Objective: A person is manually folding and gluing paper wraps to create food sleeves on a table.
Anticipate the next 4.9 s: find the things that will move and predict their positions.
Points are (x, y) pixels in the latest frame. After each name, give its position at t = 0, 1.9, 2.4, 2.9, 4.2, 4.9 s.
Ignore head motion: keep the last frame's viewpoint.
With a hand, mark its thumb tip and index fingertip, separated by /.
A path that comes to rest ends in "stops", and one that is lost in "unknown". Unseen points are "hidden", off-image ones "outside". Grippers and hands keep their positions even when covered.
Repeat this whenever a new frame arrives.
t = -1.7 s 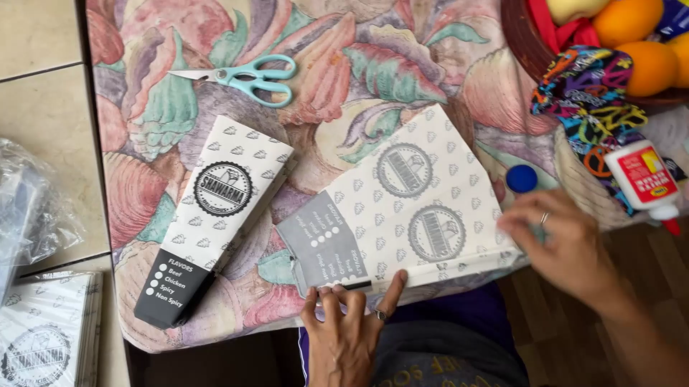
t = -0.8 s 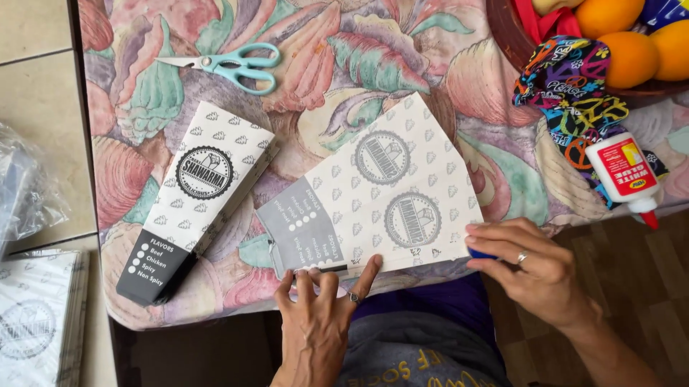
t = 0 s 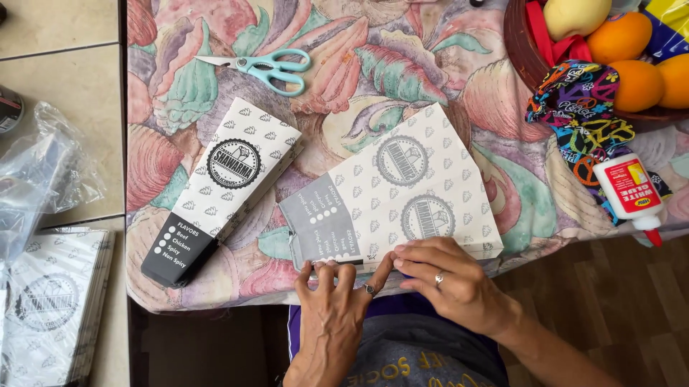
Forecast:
blue bottle cap: hidden hidden (372, 288) (362, 264) (285, 238) (271, 237)
printed shawarma paper wrap: (393, 204) hidden (415, 215) (393, 203) (397, 197) (390, 203)
right hand: (398, 280)/(396, 262) outside (439, 13)/outside (409, 275)/(405, 259) (408, 262)/(404, 251) (398, 255)/(400, 250)

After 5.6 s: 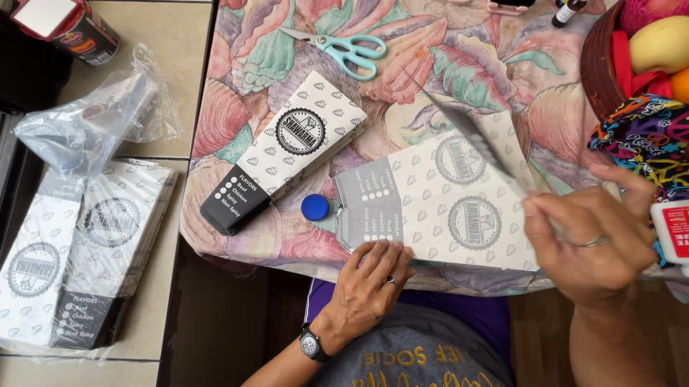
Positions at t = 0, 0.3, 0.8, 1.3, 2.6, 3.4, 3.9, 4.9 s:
printed shawarma paper wrap: (474, 138) (446, 188) (443, 199) (454, 214) (455, 214) (448, 215) (447, 215) (449, 221)
left hand: (413, 267)/(409, 249) (422, 268)/(414, 235) (428, 268)/(411, 229) (428, 264)/(412, 228) (393, 215)/(399, 211) (395, 222)/(384, 234) (389, 215)/(399, 224) (401, 229)/(411, 220)
right hand: (534, 195)/(533, 204) (434, 227)/(432, 229) (430, 139)/(431, 139) (425, 224)/(427, 225) (500, 246)/(497, 244) (495, 248)/(496, 242) (497, 245)/(498, 241) (474, 246)/(475, 250)

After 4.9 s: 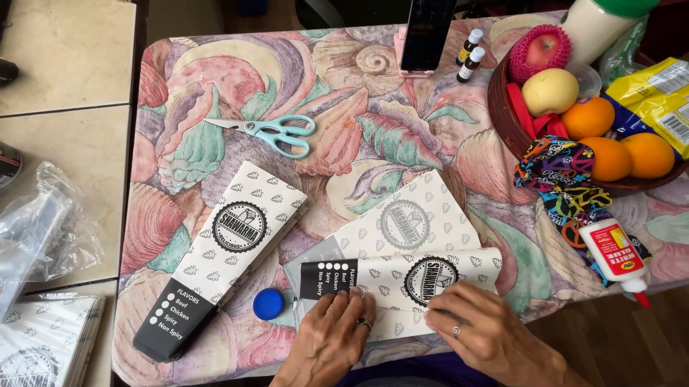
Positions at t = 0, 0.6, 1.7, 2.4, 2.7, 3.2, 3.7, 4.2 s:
blue bottle cap: (268, 304) (268, 304) (262, 307) (286, 282) (375, 267) (342, 261) (424, 252) (509, 243)
printed shawarma paper wrap: (401, 290) (396, 288) (407, 272) (438, 279) (400, 294) (405, 289) (399, 289) (399, 281)
left hand: (356, 308)/(364, 294) (351, 306)/(369, 291) (605, 156)/(639, 121) (378, 330)/(404, 316) (382, 324)/(397, 302) (384, 327)/(396, 314) (375, 321)/(398, 298) (370, 321)/(398, 295)
right hand: (429, 315)/(432, 319) (458, 314)/(457, 310) (280, 312)/(303, 321) (291, 300)/(289, 298) (383, 280)/(367, 264) (352, 274)/(334, 259) (367, 267)/(351, 254) (501, 252)/(497, 234)

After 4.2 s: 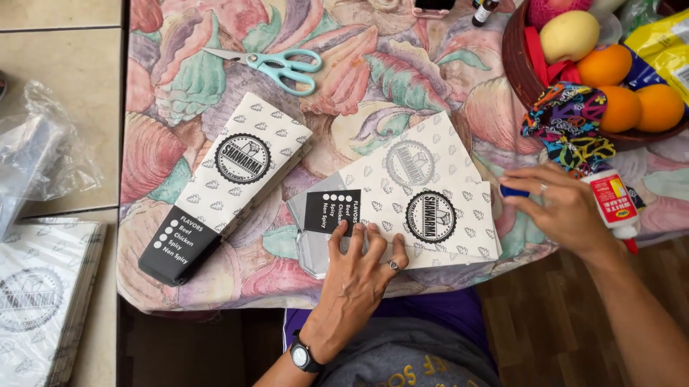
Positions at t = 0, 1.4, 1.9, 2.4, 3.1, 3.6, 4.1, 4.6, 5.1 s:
printed shawarma paper wrap: (404, 220) (404, 228) (329, 159) (235, 176) (229, 184) stops
printed shawarma paper wrap: (401, 168) (401, 168) (401, 168) (401, 168) (403, 208) (402, 206) stops
left hand: (371, 262)/(400, 238) (370, 241)/(372, 250) (274, 175)/(272, 156) (236, 225)/(210, 186) (361, 275)/(354, 252) (377, 270)/(370, 266) (374, 269)/(369, 269) (373, 264)/(368, 263) (377, 269)/(370, 260)
right hand: (503, 201)/(501, 183) (506, 205)/(510, 183) (502, 202)/(511, 181) (507, 199)/(512, 179) (451, 264)/(455, 254) (451, 260)/(451, 253) (452, 260)/(451, 254) (451, 253)/(450, 253) (447, 248)/(451, 247)

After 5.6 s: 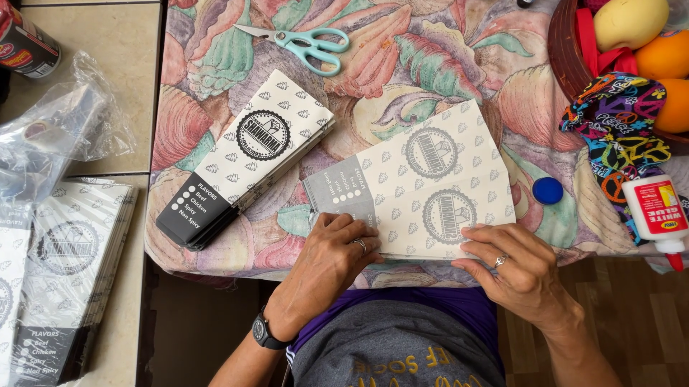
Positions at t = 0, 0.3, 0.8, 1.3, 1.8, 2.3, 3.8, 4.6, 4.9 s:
left hand: (385, 253)/(376, 248) (384, 254)/(378, 250) (385, 252)/(379, 249) (380, 248)/(374, 250) (372, 243)/(377, 238) (379, 246)/(375, 247) (375, 245)/(380, 243) (349, 257)/(344, 248) (346, 252)/(342, 247)
right hand: (453, 254)/(466, 249) (455, 251)/(465, 249) (457, 247)/(463, 247) (458, 242)/(466, 239) (447, 257)/(462, 234) (446, 253)/(458, 242) (398, 255)/(402, 243) (391, 250)/(396, 249) (394, 249)/(399, 246)

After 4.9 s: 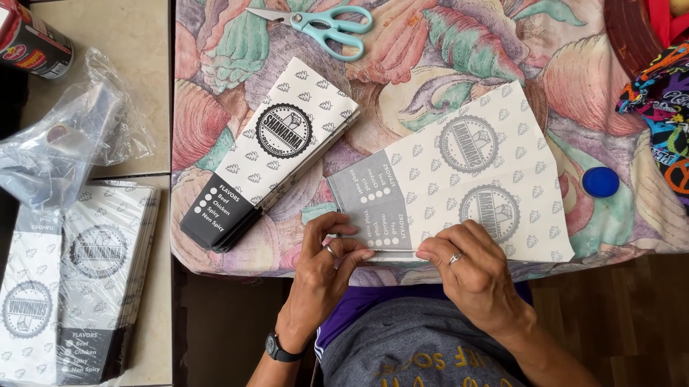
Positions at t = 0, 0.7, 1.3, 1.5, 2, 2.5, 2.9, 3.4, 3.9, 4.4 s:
left hand: (366, 252)/(362, 247) (367, 244)/(353, 249) (387, 280)/(395, 246) (386, 280)/(402, 244) (375, 273)/(423, 247) (386, 263)/(443, 242) (393, 261)/(453, 245) (382, 264)/(447, 245) stops
right hand: (418, 247)/(424, 244) (417, 243)/(425, 247) (421, 238)/(435, 241) (456, 241)/(464, 245) (452, 237)/(463, 239) (483, 241)/(487, 241) (473, 242)/(479, 238) (502, 248)/(509, 243) (499, 245)/(527, 240) (537, 243)/(551, 223)

